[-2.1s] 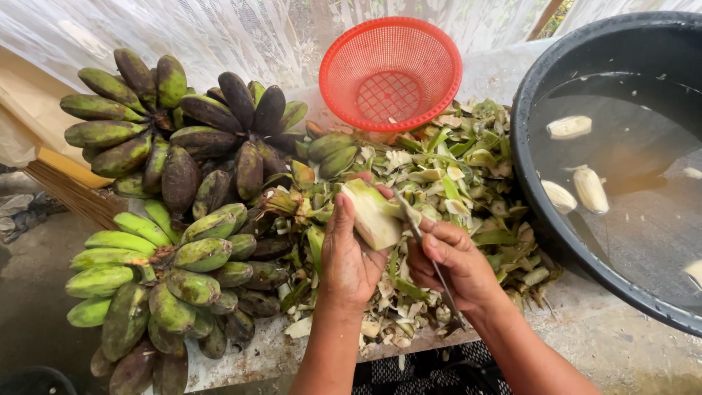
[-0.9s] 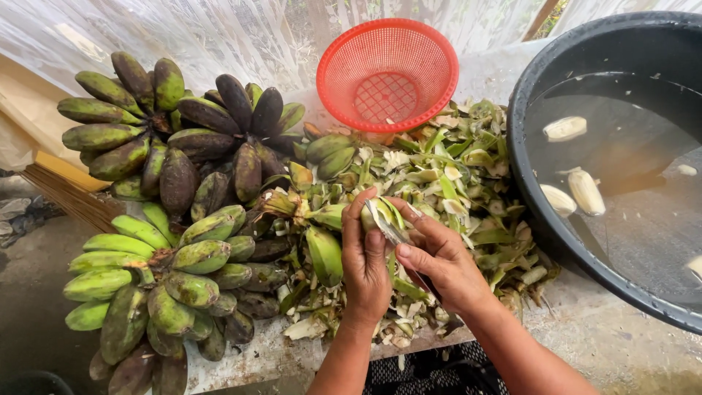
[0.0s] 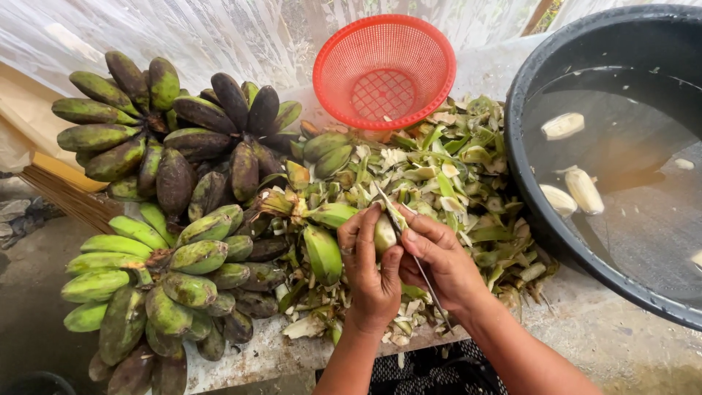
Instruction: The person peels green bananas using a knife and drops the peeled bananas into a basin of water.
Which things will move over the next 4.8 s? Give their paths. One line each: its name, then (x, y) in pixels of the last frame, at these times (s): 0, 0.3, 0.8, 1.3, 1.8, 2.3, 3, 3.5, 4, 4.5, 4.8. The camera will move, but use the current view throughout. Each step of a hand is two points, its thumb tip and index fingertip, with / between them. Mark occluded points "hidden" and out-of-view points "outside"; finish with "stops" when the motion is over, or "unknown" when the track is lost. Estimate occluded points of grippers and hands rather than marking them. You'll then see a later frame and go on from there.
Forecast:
partly peeled green banana: (385, 233) (367, 229) (340, 214) (350, 223) (350, 230) (348, 214) (371, 223) (373, 226) (377, 238) (383, 244) (379, 240)
kitchen knife: (408, 241) (416, 236) (392, 237) (382, 242) (395, 249) (419, 208) (400, 255) (411, 255) (410, 250) (438, 242) (408, 259)
left hand: (396, 248)/(376, 206) (336, 231)/(356, 195) (308, 209)/(327, 179) (324, 227)/(334, 194) (318, 242)/(330, 209) (324, 210)/(333, 187) (347, 211)/(360, 189) (354, 209)/(368, 184) (356, 215)/(374, 192) (374, 218)/(398, 199) (361, 218)/(383, 206)
right hand: (412, 233)/(392, 216) (424, 223)/(414, 234) (400, 238)/(407, 189) (382, 259)/(375, 215) (401, 234)/(379, 218) (426, 240)/(429, 182) (404, 278)/(395, 226) (413, 273)/(400, 233) (404, 270)/(392, 230) (448, 239)/(422, 235) (412, 279)/(404, 243)

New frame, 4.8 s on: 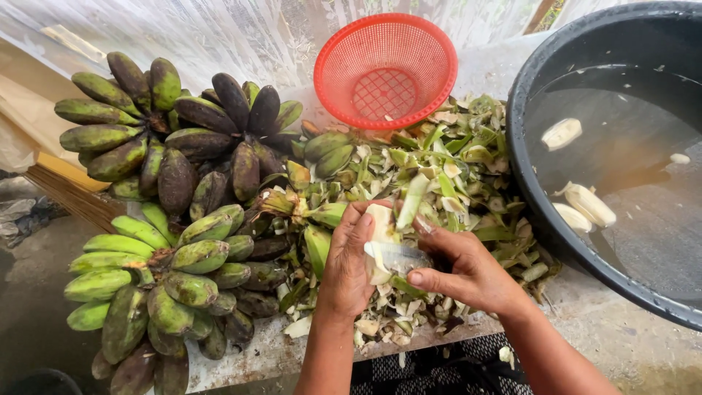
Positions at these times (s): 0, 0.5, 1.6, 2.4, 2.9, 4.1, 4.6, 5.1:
partly peeled green banana: (381, 239) (381, 242) (376, 233) (318, 218) (355, 219) (372, 233) (366, 223) (369, 233)
kitchen knife: (410, 259) (459, 215) (407, 246) (480, 210) (388, 251) (429, 237) (396, 252) (444, 231)
left hand: (363, 217)/(385, 205) (363, 223)/(383, 206) (367, 240)/(369, 207) (283, 223)/(300, 193) (334, 220)/(337, 202) (341, 227)/(358, 198) (345, 227)/(352, 196) (341, 235)/(357, 195)
right hand: (414, 278)/(406, 242) (470, 194)/(435, 172) (411, 254)/(395, 226) (476, 189)/(467, 169) (389, 273)/(385, 220) (435, 235)/(410, 221) (397, 272)/(387, 220) (445, 215)/(422, 195)

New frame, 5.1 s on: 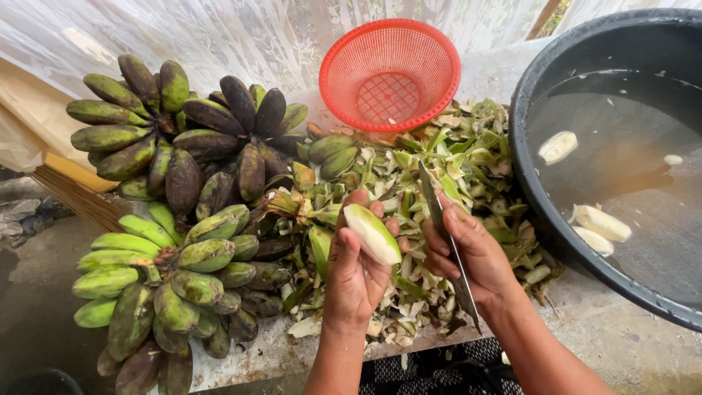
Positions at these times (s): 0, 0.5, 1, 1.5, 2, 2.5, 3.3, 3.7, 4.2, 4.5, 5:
partly peeled green banana: (372, 234) (381, 221) (384, 232) (331, 216) (363, 215) (373, 222) (367, 223) (363, 231) (364, 219) (368, 227) (369, 226)
kitchen knife: (445, 233) (397, 244) (416, 252) (474, 216) (392, 257) (401, 253) (396, 250) (466, 205) (393, 262) (399, 255) (464, 173)
left hand: (344, 235)/(359, 196) (367, 232)/(373, 200) (388, 239)/(383, 212) (299, 213)/(319, 188) (332, 210)/(353, 182) (341, 211)/(371, 191) (340, 222)/(352, 190) (330, 223)/(359, 193) (329, 213)/(354, 185) (334, 213)/(364, 190) (339, 210)/(368, 188)
right hand: (446, 216)/(423, 197) (401, 263)/(395, 245) (416, 241)/(392, 214) (468, 214)/(448, 189) (393, 279)/(386, 214) (403, 273)/(394, 230) (397, 260)/(388, 225) (462, 191)/(450, 173) (395, 285)/(388, 220) (399, 277)/(388, 234) (461, 187)/(459, 190)

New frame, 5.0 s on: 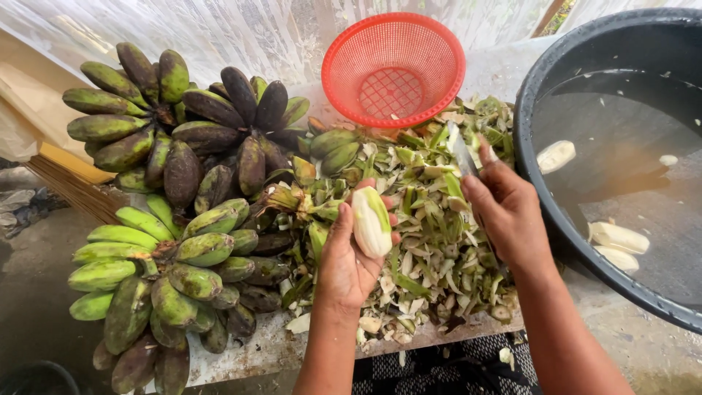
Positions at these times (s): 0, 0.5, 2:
partly peeled green banana: (372, 223) (370, 211) (369, 238)
kitchen knife: (468, 170) (384, 227) (466, 193)
left hand: (342, 206)/(371, 184) (345, 203)/(362, 173) (345, 210)/(375, 200)
right hand: (466, 185)/(463, 188) (385, 249)/(378, 195) (461, 182)/(455, 201)

